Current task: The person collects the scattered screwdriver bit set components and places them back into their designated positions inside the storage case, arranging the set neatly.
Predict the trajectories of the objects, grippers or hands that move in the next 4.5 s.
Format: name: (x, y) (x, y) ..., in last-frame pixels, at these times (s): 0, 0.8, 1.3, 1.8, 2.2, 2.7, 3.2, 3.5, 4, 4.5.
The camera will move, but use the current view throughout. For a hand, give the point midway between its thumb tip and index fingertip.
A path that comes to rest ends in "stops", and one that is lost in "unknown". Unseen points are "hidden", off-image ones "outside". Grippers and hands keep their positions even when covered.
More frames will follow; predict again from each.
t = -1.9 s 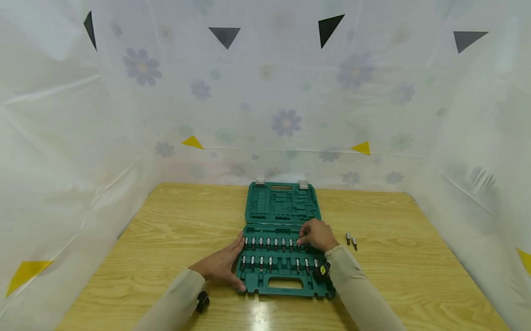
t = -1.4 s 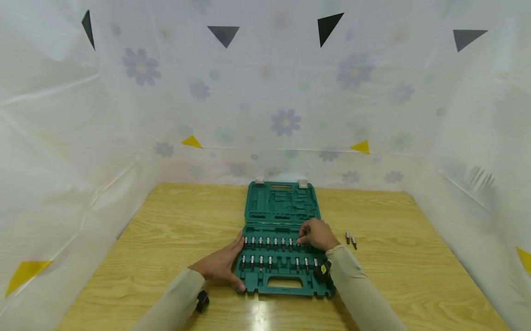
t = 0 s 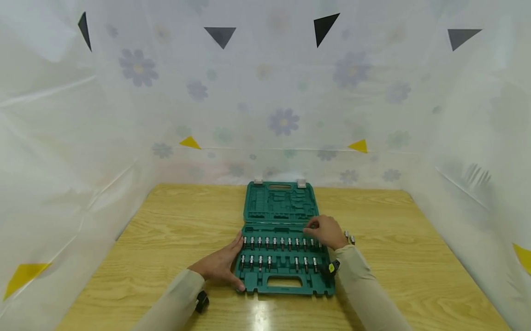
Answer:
right hand: (307, 230) (344, 229) (356, 235) (355, 242) (355, 244) (358, 245) (359, 245) (361, 245) (358, 239) (346, 235)

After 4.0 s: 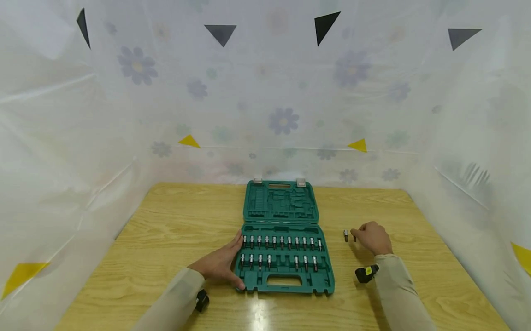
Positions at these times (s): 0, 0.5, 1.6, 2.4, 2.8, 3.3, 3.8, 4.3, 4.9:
silver bit socket with dark tip: (354, 236) (344, 235) (310, 235) (292, 249) (285, 253) (276, 260) stops
right hand: (357, 238) (346, 234) (315, 239) (299, 249) (293, 254) (285, 259) stops

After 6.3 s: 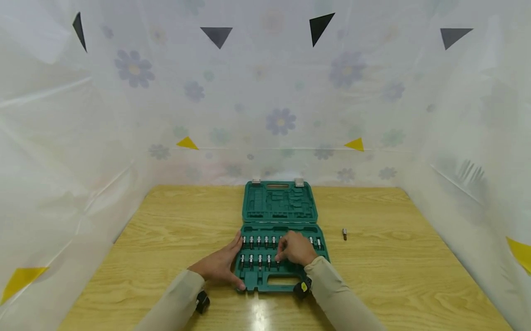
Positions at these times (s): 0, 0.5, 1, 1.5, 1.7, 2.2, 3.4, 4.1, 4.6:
right hand: (279, 259) (282, 256) (281, 256) (281, 256) (282, 252) (294, 243) (342, 225) (348, 236) (349, 237)

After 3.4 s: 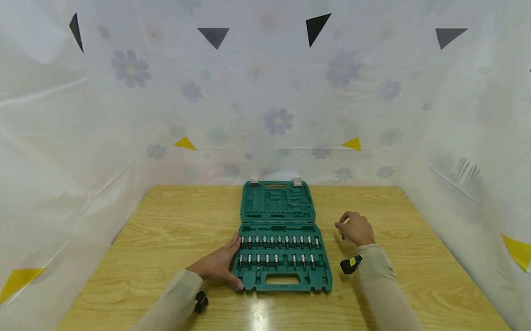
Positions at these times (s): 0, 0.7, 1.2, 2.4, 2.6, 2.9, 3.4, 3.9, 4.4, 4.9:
silver bit socket with dark tip: (343, 235) (343, 235) (344, 236) (343, 234) (340, 231) (329, 232) (309, 237) (296, 243) (289, 253) (285, 258)
right hand: (340, 224) (345, 235) (347, 236) (347, 234) (342, 232) (332, 232) (315, 235) (301, 244) (293, 252) (291, 256)

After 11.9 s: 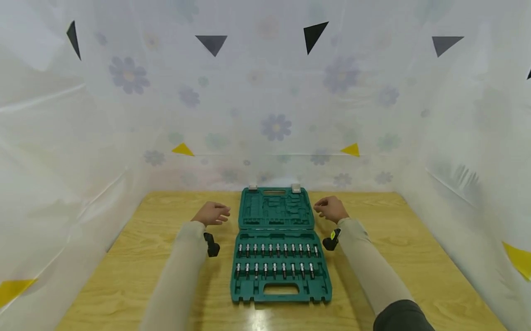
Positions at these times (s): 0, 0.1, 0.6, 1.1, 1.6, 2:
left hand: (232, 208) (233, 208) (242, 211) (250, 213) (250, 211) unknown

